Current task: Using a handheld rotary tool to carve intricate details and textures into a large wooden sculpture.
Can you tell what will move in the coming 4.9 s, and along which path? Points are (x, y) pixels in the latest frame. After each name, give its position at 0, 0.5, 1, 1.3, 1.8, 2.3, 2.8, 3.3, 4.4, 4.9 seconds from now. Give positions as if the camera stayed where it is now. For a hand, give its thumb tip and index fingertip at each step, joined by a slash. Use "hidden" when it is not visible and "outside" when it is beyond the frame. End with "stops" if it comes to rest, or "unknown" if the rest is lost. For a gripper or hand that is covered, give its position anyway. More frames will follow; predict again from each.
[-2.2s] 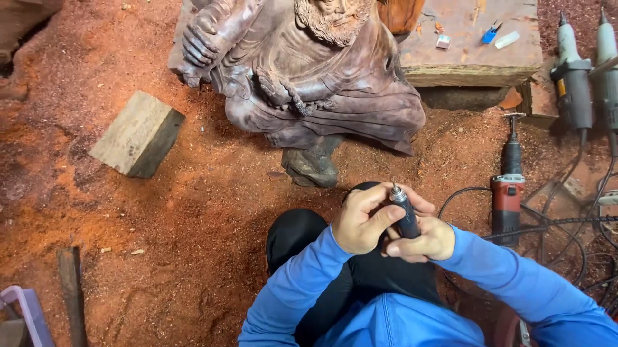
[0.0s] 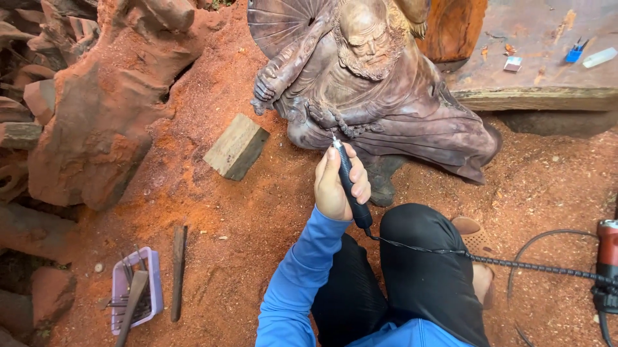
black handheld rotary carving tool: (351, 187) (363, 181) (411, 152) (463, 153) (427, 112) (404, 114) (390, 118) (390, 118) (400, 120) (403, 120)
left hand: (331, 150)/(352, 154) (350, 144)/(370, 150) (388, 113)/(406, 114) (443, 99)/(465, 105) (399, 87)/(403, 76) (380, 82)/(388, 78) (366, 81)/(374, 83) (369, 80)/(377, 79) (373, 86)/(380, 94) (376, 89)/(382, 97)

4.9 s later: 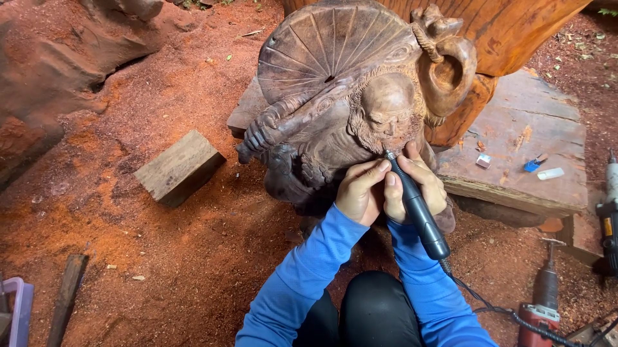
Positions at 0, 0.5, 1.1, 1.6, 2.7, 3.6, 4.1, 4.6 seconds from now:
left hand: (389, 163)/(395, 174) (392, 163)/(398, 175) (398, 164)/(405, 170) (396, 164)/(404, 170) (388, 164)/(395, 173) (392, 163)/(401, 169) (400, 163)/(408, 167) (397, 161)/(407, 165)

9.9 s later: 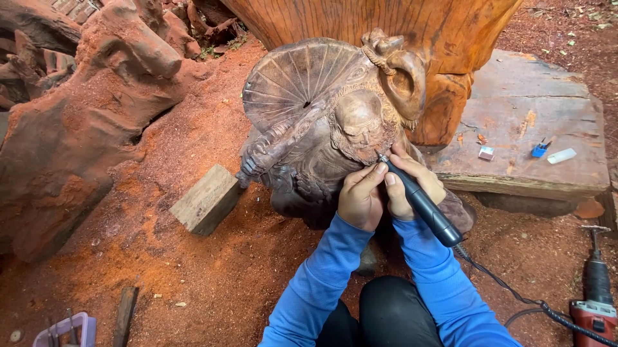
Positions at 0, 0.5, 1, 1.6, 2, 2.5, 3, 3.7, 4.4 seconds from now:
black handheld rotary carving tool: (420, 200) (421, 201) (422, 200) (420, 200) (421, 200) (421, 200) (405, 208) (402, 205) (401, 205)
left hand: (386, 160)/(395, 163) (386, 161)/(396, 162) (387, 161)/(396, 162) (387, 162)/(396, 162) (387, 161)/(395, 161) (387, 161)/(396, 161) (373, 168)/(383, 174) stops
right hand: (386, 173)/(391, 159) (388, 172)/(394, 158) (388, 171)/(394, 158) (388, 172)/(394, 158) (388, 171)/(394, 158) (389, 170)/(395, 158) (373, 180)/(379, 167) (369, 175)/(376, 163) (368, 175)/(374, 163)

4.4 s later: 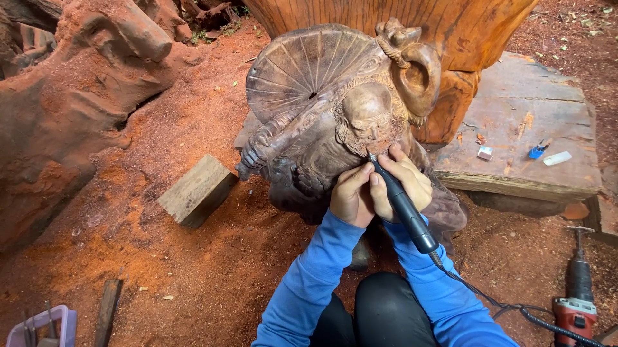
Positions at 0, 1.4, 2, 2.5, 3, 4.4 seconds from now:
black handheld rotary carving tool: (404, 203) (407, 204) (412, 204) (417, 204) (419, 205) (406, 206)
left hand: (371, 164)/(381, 171) (376, 164)/(383, 173) (383, 162)/(392, 173) (388, 162)/(399, 168) (391, 165)/(399, 169) (376, 165)/(386, 172)
right hand: (373, 172)/(379, 159) (376, 175)/(384, 161) (380, 173)/(389, 158) (387, 172)/(395, 159) (389, 175)/(397, 159) (376, 177)/(385, 162)

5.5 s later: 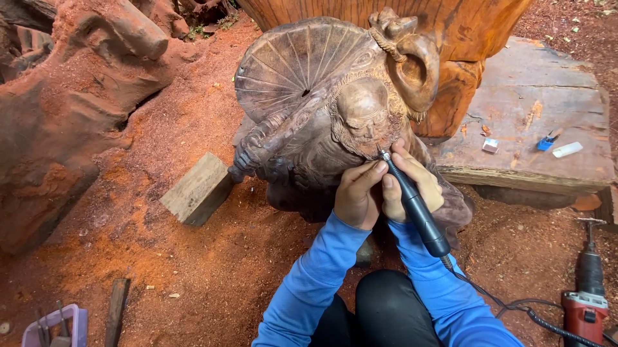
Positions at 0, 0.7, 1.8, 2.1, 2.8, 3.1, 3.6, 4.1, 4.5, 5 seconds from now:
black handheld rotary carving tool: (415, 203) (418, 203) (416, 203) (417, 204) (398, 204) (398, 204) (399, 205) (400, 206) (401, 206) (407, 207)
left hand: (386, 161)/(395, 169) (392, 157)/(402, 166) (391, 159)/(400, 168) (391, 161)/(400, 170) (371, 161)/(379, 168) (373, 159)/(379, 169) (376, 160)/(383, 170) (373, 160)/(378, 168) (371, 162)/(378, 170) (382, 162)/(392, 169)
right hand: (384, 174)/(394, 156) (386, 170)/(396, 154) (386, 172)/(396, 154) (385, 173)/(395, 155) (368, 175)/(378, 158) (368, 174)/(378, 158) (369, 175)/(379, 159) (370, 174)/(380, 159) (370, 176)/(380, 161) (377, 175)/(389, 159)

